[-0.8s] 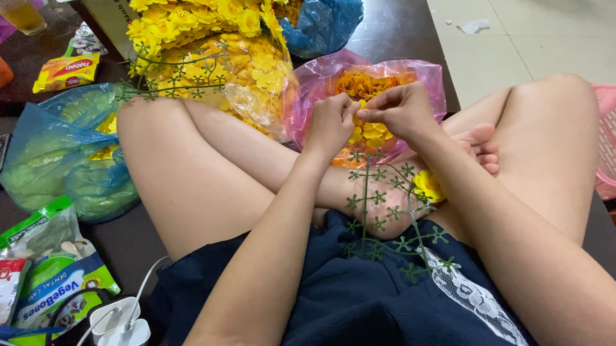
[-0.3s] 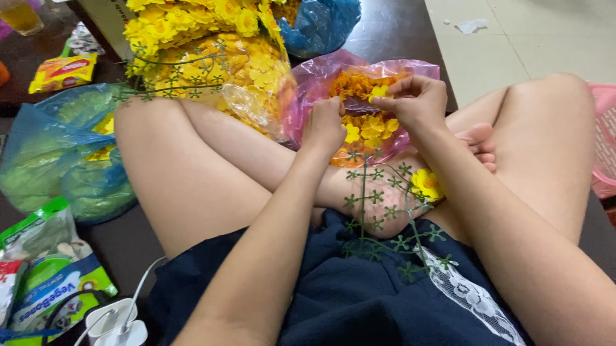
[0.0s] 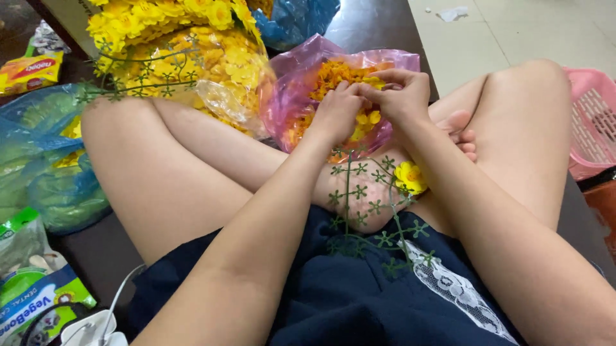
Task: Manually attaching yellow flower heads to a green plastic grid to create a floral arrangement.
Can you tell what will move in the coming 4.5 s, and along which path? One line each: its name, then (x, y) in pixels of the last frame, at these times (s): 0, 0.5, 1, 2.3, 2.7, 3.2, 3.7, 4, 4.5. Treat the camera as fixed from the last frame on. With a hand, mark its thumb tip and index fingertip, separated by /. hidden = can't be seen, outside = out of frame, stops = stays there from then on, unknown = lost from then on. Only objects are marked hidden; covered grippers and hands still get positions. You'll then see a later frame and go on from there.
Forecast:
yellow fabric flower petal: (365, 85) (368, 85) (363, 92) (365, 93) (381, 84) (365, 86) (379, 82) (376, 85) (373, 87)
yellow fabric flower petal: hidden (341, 104) (341, 104) (339, 102) (323, 99) (340, 107) (350, 97) (346, 100) (342, 101)
left hand: (355, 121)/(360, 110) (337, 102)/(328, 95) (334, 98)/(332, 95) (340, 99)/(327, 93) (327, 93)/(310, 91) (337, 101)/(335, 93) (327, 96)/(334, 92) (342, 75)/(341, 90) (345, 94)/(337, 93)
right hand: (363, 87)/(376, 75) (358, 89)/(366, 84) (350, 108)/(363, 87) (354, 107)/(368, 92) (359, 99)/(380, 78) (354, 103)/(368, 81) (360, 94)/(377, 78) (357, 97)/(373, 84) (354, 96)/(371, 85)

